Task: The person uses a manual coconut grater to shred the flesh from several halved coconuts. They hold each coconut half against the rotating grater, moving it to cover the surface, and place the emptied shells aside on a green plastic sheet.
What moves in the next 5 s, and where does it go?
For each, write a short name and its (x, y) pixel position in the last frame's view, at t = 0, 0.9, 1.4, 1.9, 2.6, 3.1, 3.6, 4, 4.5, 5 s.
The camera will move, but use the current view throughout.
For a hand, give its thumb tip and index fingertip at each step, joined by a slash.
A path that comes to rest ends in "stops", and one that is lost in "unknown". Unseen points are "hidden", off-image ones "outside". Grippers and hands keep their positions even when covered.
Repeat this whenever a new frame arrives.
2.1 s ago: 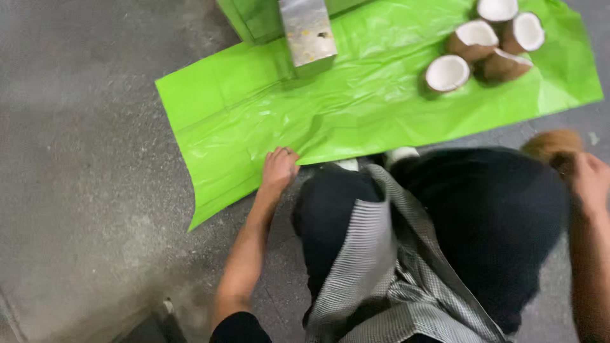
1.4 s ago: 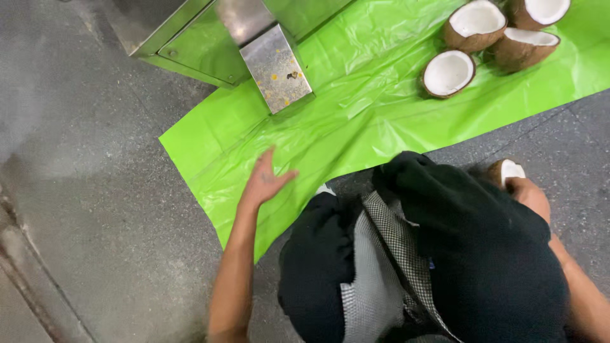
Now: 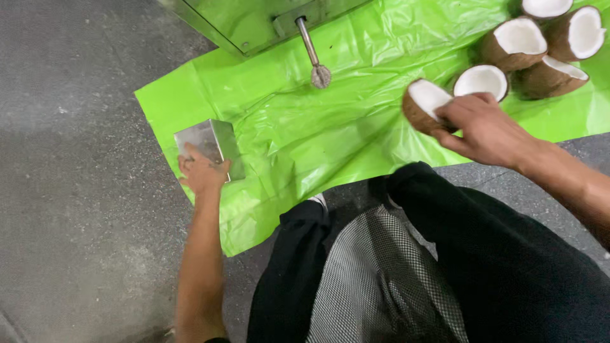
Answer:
coconut half: (428, 106) (327, 111) (315, 90) (314, 93) (315, 85) (309, 87) (323, 96) (322, 94) (323, 96) (313, 86)
stainless steel grater cover: (209, 152) (198, 145) stops
left hand: (231, 162)/(183, 142) (316, 111)/(305, 106) (321, 101)/(296, 91) (319, 93)/(302, 89) (321, 90)/(301, 79) (316, 92)/(294, 83) (335, 103)/(310, 97) (323, 91)/(304, 98) (324, 102)/(306, 96) (315, 91)/(297, 81)
right hand: (437, 138)/(440, 120) (347, 86)/(323, 100) (331, 66)/(306, 76) (327, 75)/(306, 75) (325, 74)/(305, 74) (321, 73)/(300, 72) (341, 81)/(318, 80) (339, 81)/(315, 80) (335, 83)/(315, 82) (329, 73)/(308, 71)

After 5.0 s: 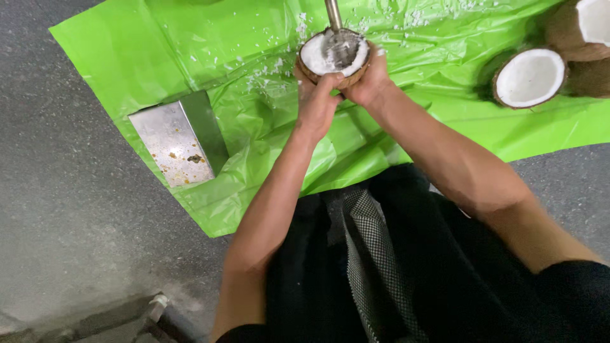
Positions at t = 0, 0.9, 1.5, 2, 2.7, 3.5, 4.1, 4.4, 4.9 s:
coconut half: (334, 58) (354, 80) (344, 69) (332, 56) (337, 56) (342, 69) (329, 50) (332, 52) (341, 66)
left hand: (339, 75)/(314, 48) (351, 95)/(329, 86) (346, 82)/(326, 71) (332, 73)/(311, 60) (338, 74)/(316, 57) (346, 86)/(316, 69) (333, 64)/(297, 46) (333, 63)/(307, 44) (333, 77)/(315, 76)
right hand: (357, 37)/(329, 32) (383, 61)/(350, 54) (364, 48)/(336, 45) (355, 38)/(324, 34) (366, 40)/(331, 36) (365, 46)/(335, 44) (356, 26)/(316, 30) (364, 21)/(323, 29) (364, 46)/(334, 45)

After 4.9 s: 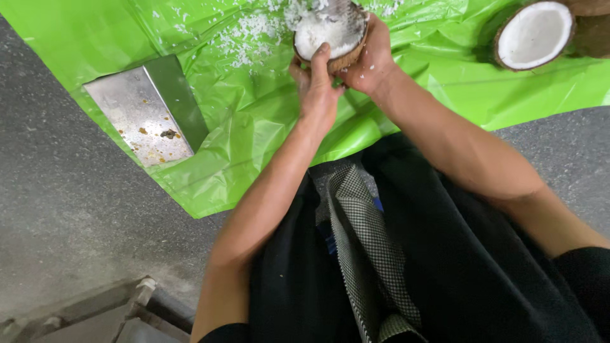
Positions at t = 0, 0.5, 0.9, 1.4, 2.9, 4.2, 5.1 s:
coconut half: (331, 34) (332, 29) (330, 16) (320, 11) (328, 25) (325, 20) (336, 37)
left hand: (322, 47)/(301, 47) (336, 50)/(307, 30) (333, 41)/(296, 19) (328, 21)/(303, 2) (331, 40)/(302, 24) (330, 36)/(311, 11) (333, 54)/(307, 41)
right hand: (357, 10)/(322, 8) (365, 1)/(325, 3) outside outside (353, 2)/outside outside (366, 20)/(330, 13)

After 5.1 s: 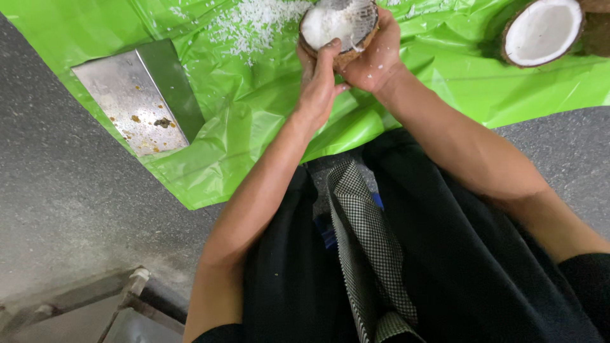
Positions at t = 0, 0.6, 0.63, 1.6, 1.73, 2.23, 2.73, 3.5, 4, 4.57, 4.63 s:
coconut half: (338, 28) (337, 14) (337, 14) (326, 10) (334, 15) (340, 33) (340, 28) (327, 13) (335, 20) (344, 24) (342, 24)
left hand: (336, 46)/(308, 30) (330, 28)/(307, 9) (330, 27)/(308, 11) (323, 4)/outside (334, 24)/(315, 9) (325, 44)/(310, 33) (333, 45)/(312, 22) (323, 16)/(322, 6) (333, 27)/(318, 10) (329, 37)/(318, 28) (330, 37)/(319, 24)
right hand: (371, 11)/(334, 2) outside outside unknown

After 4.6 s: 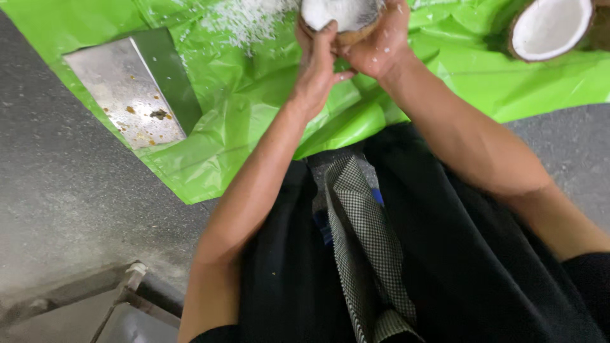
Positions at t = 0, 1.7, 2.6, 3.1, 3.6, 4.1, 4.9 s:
coconut half: (341, 13) (337, 22) (339, 25) (335, 26) (332, 27) (340, 30) (326, 17)
left hand: (328, 26)/(317, 13) (318, 21)/(304, 16) (322, 18)/(335, 13) (317, 3)/(335, 2) (330, 25)/(322, 15) (350, 49)/(307, 31) (342, 29)/(330, 2)

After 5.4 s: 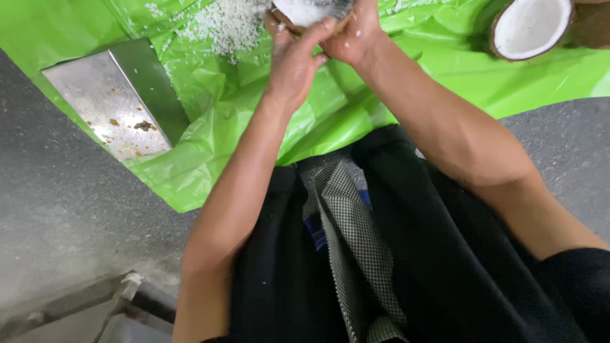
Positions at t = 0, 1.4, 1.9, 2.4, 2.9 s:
coconut half: (313, 10) (325, 19) (313, 13) (319, 19) (325, 23)
left hand: (325, 25)/(308, 2) (331, 32)/(286, 7) (320, 16)/outside (332, 34)/(302, 9) (330, 35)/(288, 26)

